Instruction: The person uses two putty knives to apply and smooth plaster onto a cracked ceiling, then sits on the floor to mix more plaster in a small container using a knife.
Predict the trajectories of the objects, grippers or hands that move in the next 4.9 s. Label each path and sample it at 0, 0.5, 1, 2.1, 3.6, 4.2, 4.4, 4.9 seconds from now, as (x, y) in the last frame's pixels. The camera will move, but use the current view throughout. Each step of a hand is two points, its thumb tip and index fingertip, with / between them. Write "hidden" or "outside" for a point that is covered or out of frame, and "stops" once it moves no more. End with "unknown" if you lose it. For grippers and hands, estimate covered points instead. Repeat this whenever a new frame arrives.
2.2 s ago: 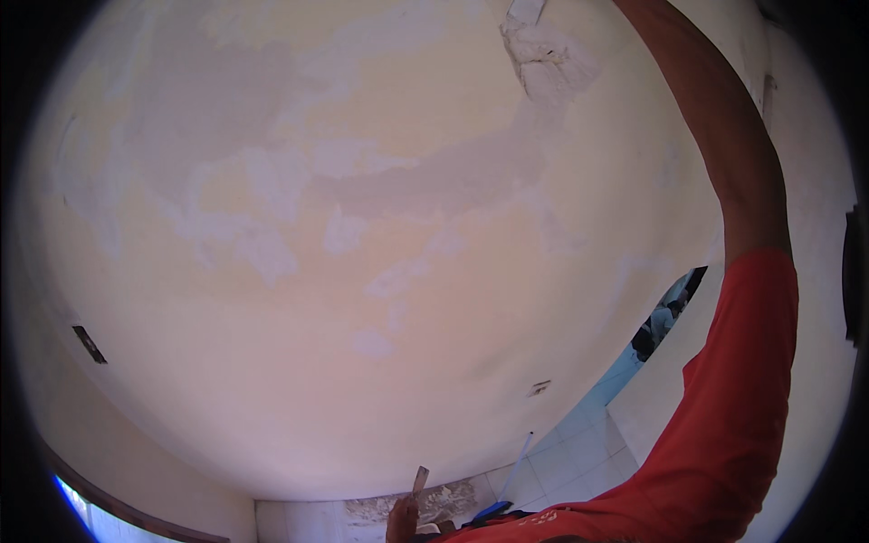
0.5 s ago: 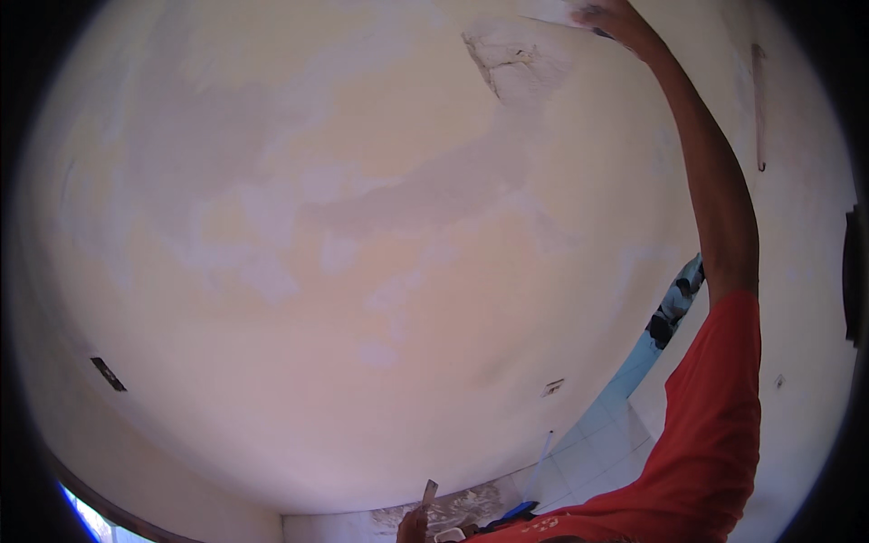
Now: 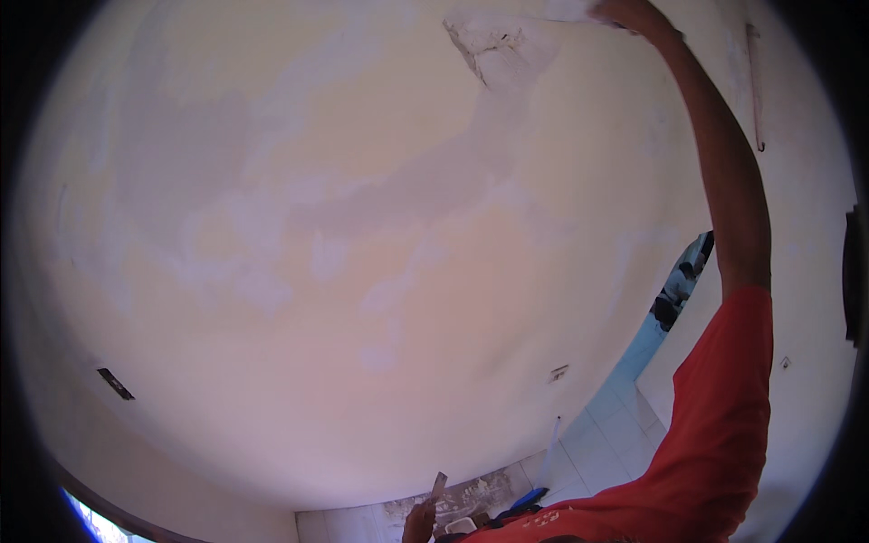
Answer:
narrow putty knife with black handle: (581, 10) (532, 461) (496, 527) (462, 524) outside (465, 541) (456, 538) (458, 537)
wide putty knife: (434, 495) (421, 521) (411, 529) (435, 525) stops
left hand: (426, 505)/(430, 507) (430, 527)/(429, 533) (421, 533)/(419, 536) (443, 530)/(440, 531) stops
right hand: (605, 13)/(612, 16) (531, 462)/(528, 458) (496, 527)/(497, 532) (470, 521)/(467, 525) outside (466, 542)/(468, 542) outside/(458, 542) (461, 542)/(460, 540)

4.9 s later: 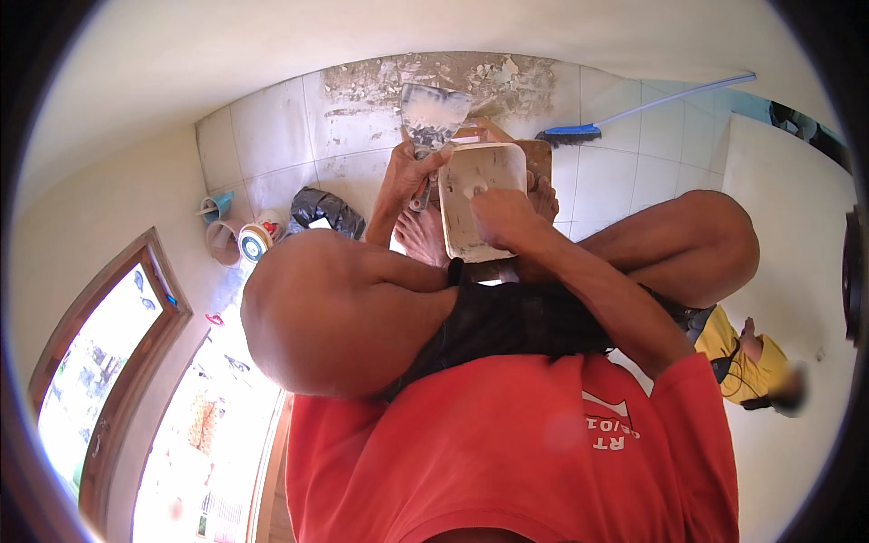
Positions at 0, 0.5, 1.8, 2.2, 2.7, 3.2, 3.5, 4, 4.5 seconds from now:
narrow putty knife with black handle: (478, 194) (486, 189) (500, 237) (538, 220) (576, 46) (617, 53) (585, 11) (577, 14) (549, 112)
wide putty knife: (429, 141) (427, 140) (430, 136) (398, 125) (424, 99) (420, 92) (417, 93) (400, 89) (341, 64)
left hand: (448, 154)/(436, 164) (446, 156)/(436, 163) (449, 150)/(435, 163) (402, 129)/(412, 133) (402, 74)/(428, 98) (394, 97)/(411, 115) (388, 87)/(409, 109) (371, 85)/(407, 94) (313, 63)/(351, 61)
right hand: (481, 219)/(480, 206) (490, 217)/(493, 212) (503, 249)/(503, 246) (558, 224)/(530, 224) (620, 66)/(568, 18) (656, 81)/(616, 39) (619, 63)/outside (614, 68)/outside (590, 155)/(561, 125)

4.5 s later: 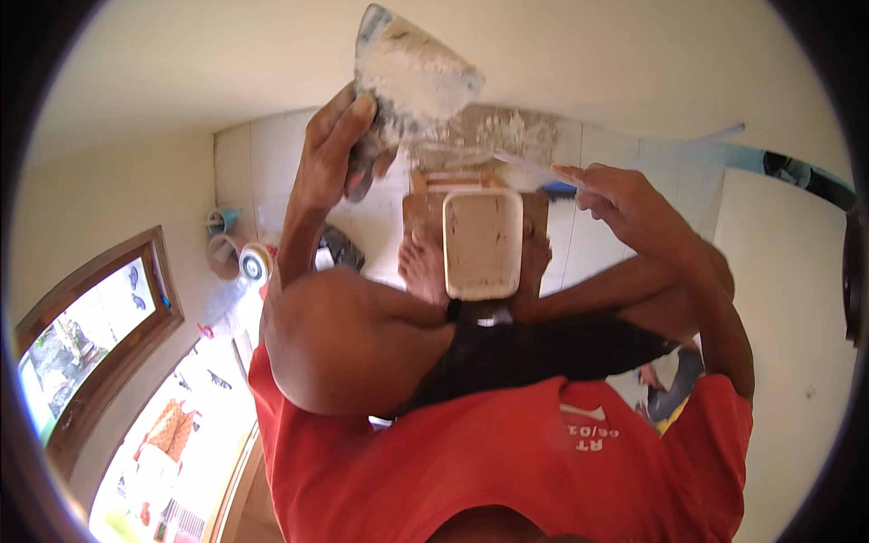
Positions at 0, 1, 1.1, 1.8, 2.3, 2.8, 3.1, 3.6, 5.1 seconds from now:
narrow putty knife with black handle: (554, 171) (478, 259) (482, 270) (483, 240) (492, 243) (498, 241) (498, 277) (504, 275) (516, 286)
wide putty knife: (388, 109) (455, 182) stops
left hand: (367, 103)/(395, 108) (446, 177)/(458, 175) (444, 177)/(457, 176) (444, 177)/(459, 180) (442, 173)/(458, 177) (444, 176)/(455, 180) (439, 174)/(450, 178) (436, 180)/(452, 186) (441, 179)/(456, 182)
right hand: (586, 210)/(563, 183) (471, 283)/(480, 279) (479, 290)/(486, 285) (467, 242)/(478, 236) (480, 242)/(487, 232) (483, 248)/(493, 238) (490, 290)/(496, 285) (494, 291)/(502, 295) (518, 282)/(521, 304)

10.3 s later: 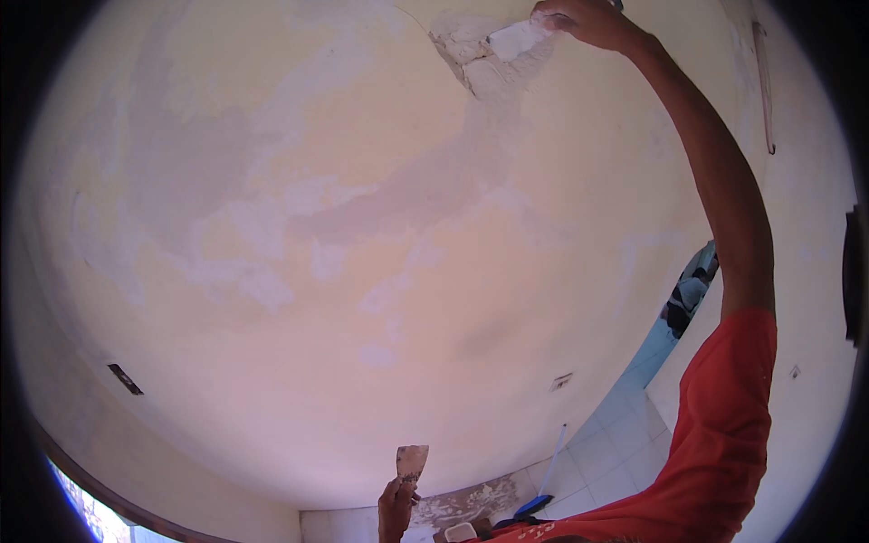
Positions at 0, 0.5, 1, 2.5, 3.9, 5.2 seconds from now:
narrow putty knife with black handle: (540, 27) (508, 17) hidden (489, 385) (448, 92) (432, 143)
wide putty knife: (409, 476) (413, 474) (411, 477) (413, 409) (415, 469) (412, 474)
left hand: (407, 484)/(414, 487) (410, 482)/(418, 484) (409, 483)/(416, 486) (411, 433)/(410, 409) (415, 479)/(414, 468) (412, 485)/(412, 478)
right hand: (552, 29)/(541, 17) outside outside (494, 390)/(491, 392) (437, 85)/(454, 65) (420, 132)/(434, 106)

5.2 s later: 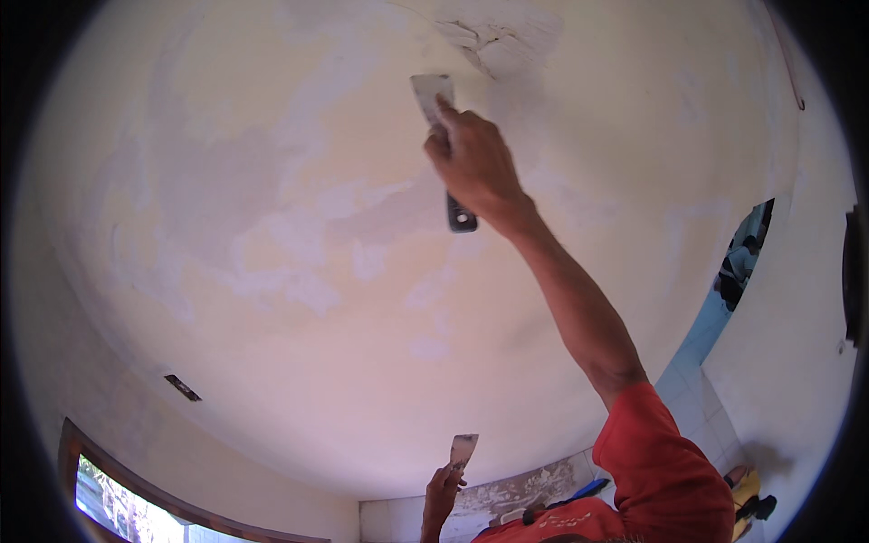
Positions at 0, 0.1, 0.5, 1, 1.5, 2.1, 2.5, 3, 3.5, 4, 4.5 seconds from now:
narrow putty knife with black handle: (447, 143) (467, 126) (559, 22) outside outside (539, 4) outside (534, 6) outside outside outside
right hand: (432, 134)/(443, 104) (456, 118)/(464, 89) (565, 32)/(561, 8) outside (529, 0)/outside (549, 9)/outside outside (546, 4)/outside (536, 0)/outside outside outside

